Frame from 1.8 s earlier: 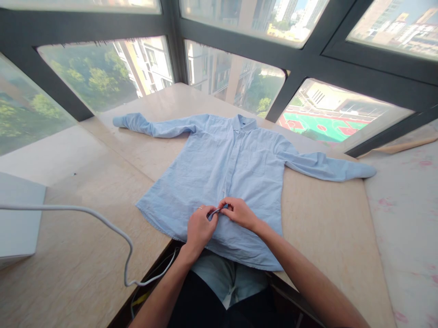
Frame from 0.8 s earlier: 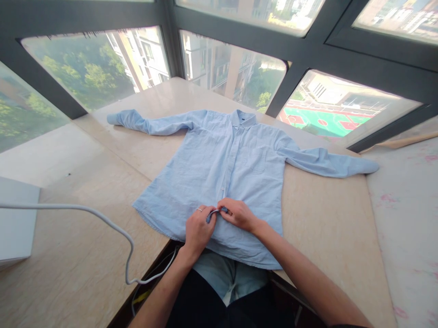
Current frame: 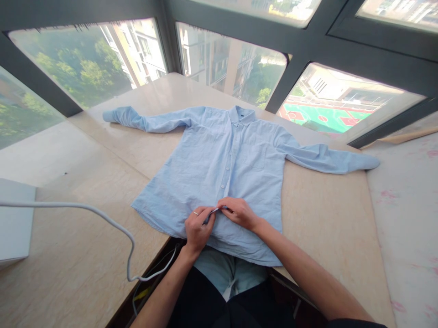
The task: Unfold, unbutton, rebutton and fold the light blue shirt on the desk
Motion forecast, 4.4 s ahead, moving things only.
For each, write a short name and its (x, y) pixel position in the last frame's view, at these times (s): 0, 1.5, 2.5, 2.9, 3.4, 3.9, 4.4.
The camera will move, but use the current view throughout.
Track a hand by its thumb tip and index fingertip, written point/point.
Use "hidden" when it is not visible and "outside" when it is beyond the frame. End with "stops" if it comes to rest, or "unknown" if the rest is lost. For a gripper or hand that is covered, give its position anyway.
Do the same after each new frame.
left hand: (213, 211)/(217, 210) (212, 211)/(215, 210) (211, 206)/(211, 210) (209, 220)/(206, 224) (190, 230)/(190, 228) (149, 204)/(139, 196) (128, 215)/(131, 205)
right hand: (222, 208)/(216, 210) (216, 209)/(216, 214) (215, 209)/(215, 215) (229, 207)/(225, 203) (252, 230)/(250, 212) stops

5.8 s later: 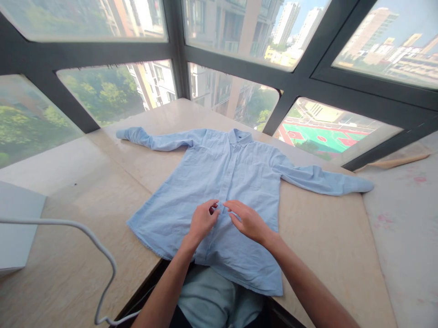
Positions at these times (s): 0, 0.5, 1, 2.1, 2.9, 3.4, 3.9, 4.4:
right hand: (231, 214)/(221, 206) (224, 205)/(221, 206) stops

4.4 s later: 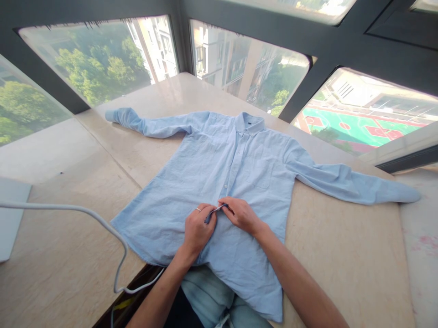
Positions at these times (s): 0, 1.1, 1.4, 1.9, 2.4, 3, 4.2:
left hand: (213, 212)/(218, 210) (214, 212)/(218, 210) (213, 210)/(216, 209) (213, 209)/(216, 209) (212, 207)/(213, 212) (212, 207)/(213, 205) (202, 231)/(199, 214)
right hand: (223, 208)/(216, 202) (224, 208)/(216, 201) (224, 206)/(222, 210) (216, 207)/(219, 216) (218, 208)/(219, 216) (217, 206)/(221, 215) (240, 239)/(242, 218)

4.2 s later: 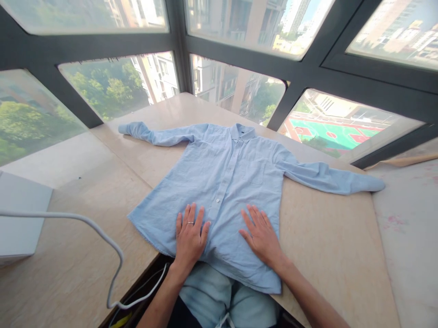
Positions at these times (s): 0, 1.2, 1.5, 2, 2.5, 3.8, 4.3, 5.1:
left hand: (206, 223)/(203, 208) (179, 229)/(168, 219) (208, 207)/(204, 196) (224, 185)/(224, 178) (220, 188)/(225, 175) (222, 184)/(225, 180) (222, 183)/(222, 179) (227, 181)/(222, 177)

